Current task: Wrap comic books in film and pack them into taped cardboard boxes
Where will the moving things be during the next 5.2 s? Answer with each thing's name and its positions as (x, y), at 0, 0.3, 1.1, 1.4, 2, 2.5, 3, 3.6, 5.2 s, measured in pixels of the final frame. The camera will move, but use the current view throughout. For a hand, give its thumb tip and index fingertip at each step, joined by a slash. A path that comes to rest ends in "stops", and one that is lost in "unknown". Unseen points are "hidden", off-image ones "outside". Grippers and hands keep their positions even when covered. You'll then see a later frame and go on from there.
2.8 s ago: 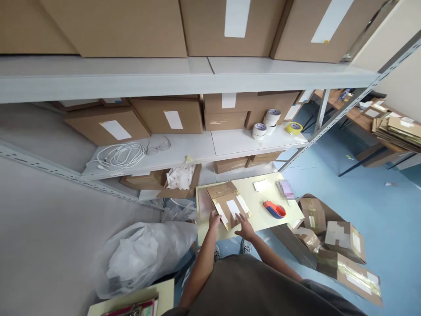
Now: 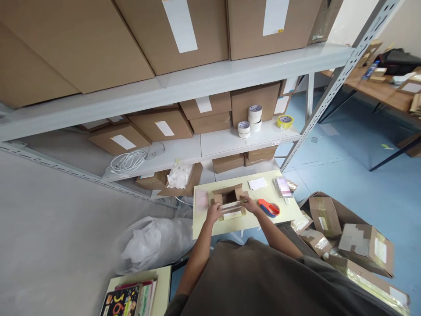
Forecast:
small cardboard box with white labels: (230, 201) (230, 202) (231, 202) (238, 205) (240, 206) (240, 209) (240, 210) (239, 210) hidden
orange and blue tape dispenser: (268, 208) (268, 208) (268, 208) (264, 204) (261, 197) (243, 202) (244, 199) (242, 198) (247, 200)
left hand: (221, 207)/(223, 205) (220, 203)/(214, 190) (227, 205)/(222, 194) (232, 216)/(227, 196) (236, 221)/(229, 198) (237, 222)/(230, 201) (232, 204)/(228, 192) (225, 194)/(226, 196) unknown
right hand: (238, 202)/(239, 197) (241, 200)/(243, 196) (252, 200)/(253, 192) (265, 207)/(266, 206) (263, 202)/(263, 200) (244, 206)/(243, 200) (245, 204)/(244, 198) (242, 202)/(243, 198) (246, 202)/(252, 200)

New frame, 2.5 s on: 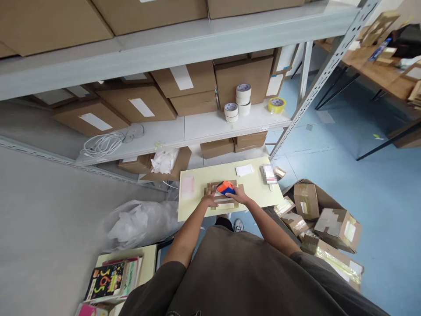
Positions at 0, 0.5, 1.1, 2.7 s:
left hand: (219, 208)/(215, 187) (214, 191)/(212, 178) (206, 181)/(208, 183) unknown
right hand: (226, 193)/(226, 187) (227, 191)/(227, 185) (223, 189)/(225, 186) (228, 189)/(235, 187)

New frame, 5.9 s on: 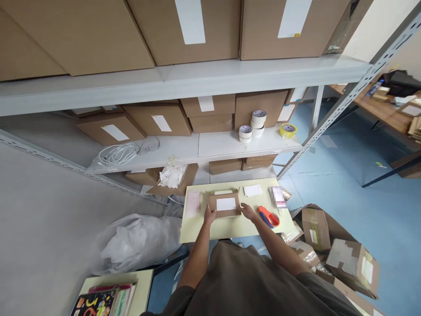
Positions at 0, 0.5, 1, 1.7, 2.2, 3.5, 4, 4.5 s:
small cardboard box with white labels: (225, 204) (225, 192) (226, 194) (228, 195) (229, 194) (234, 197) stops
pink film-wrapped comic packet: (193, 203) (193, 203) (193, 203) (193, 203) (193, 203) hidden (189, 203) (201, 197)
right hand: (237, 208)/(238, 205) (240, 202)/(240, 191) (243, 205)/(242, 193) (244, 202)/(243, 194) (239, 195)/(237, 186) unknown

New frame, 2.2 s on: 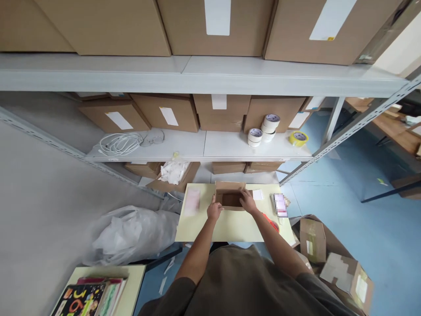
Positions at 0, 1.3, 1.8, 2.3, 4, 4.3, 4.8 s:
pink film-wrapped comic packet: (192, 201) hidden (188, 202) (203, 198) (229, 200) hidden hidden

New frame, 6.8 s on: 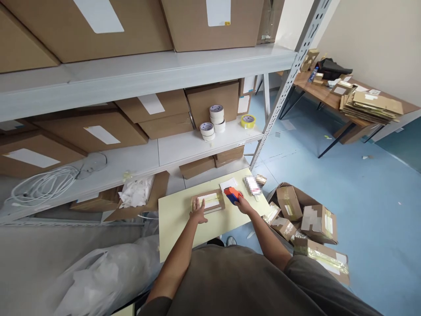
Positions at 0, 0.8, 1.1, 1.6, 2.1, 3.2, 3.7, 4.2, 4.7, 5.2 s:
small cardboard box with white labels: (209, 203) (208, 206) (206, 206) (207, 205) (207, 205) (209, 206) (212, 205) (216, 204) (207, 206) (190, 215)
orange and blue tape dispenser: (232, 195) (217, 199) (210, 200) (210, 200) (211, 198) (214, 200) (214, 202) (233, 199) (225, 199) (190, 211)
left hand: (208, 223)/(204, 199) (199, 204)/(198, 195) (203, 193)/(203, 193) (202, 194)/(202, 196) (190, 198)/(192, 199) (189, 209)/(192, 210) (199, 202)/(201, 205) (204, 202)/(205, 205) (192, 205)/(194, 208) (183, 206)/(183, 208)

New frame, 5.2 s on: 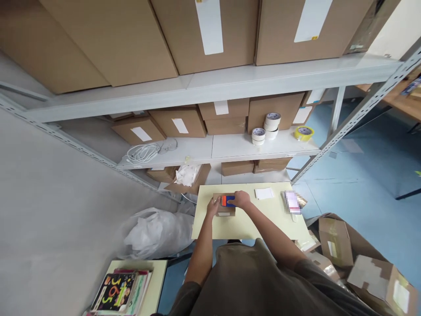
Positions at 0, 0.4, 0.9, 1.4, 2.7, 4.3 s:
small cardboard box with white labels: (224, 205) (246, 207) (243, 205) hidden (236, 203) (234, 204)
orange and blue tape dispenser: (229, 201) (254, 203) (269, 208) (229, 205) (249, 200) (274, 211)
left hand: (220, 196)/(220, 197) (242, 199)/(238, 198) (238, 198)/(236, 198) unknown
right hand: (227, 202)/(235, 197) (252, 202)/(262, 203) (266, 207)/(276, 209) (228, 205)/(236, 203) (247, 200)/(256, 200) (274, 221)/(272, 213)

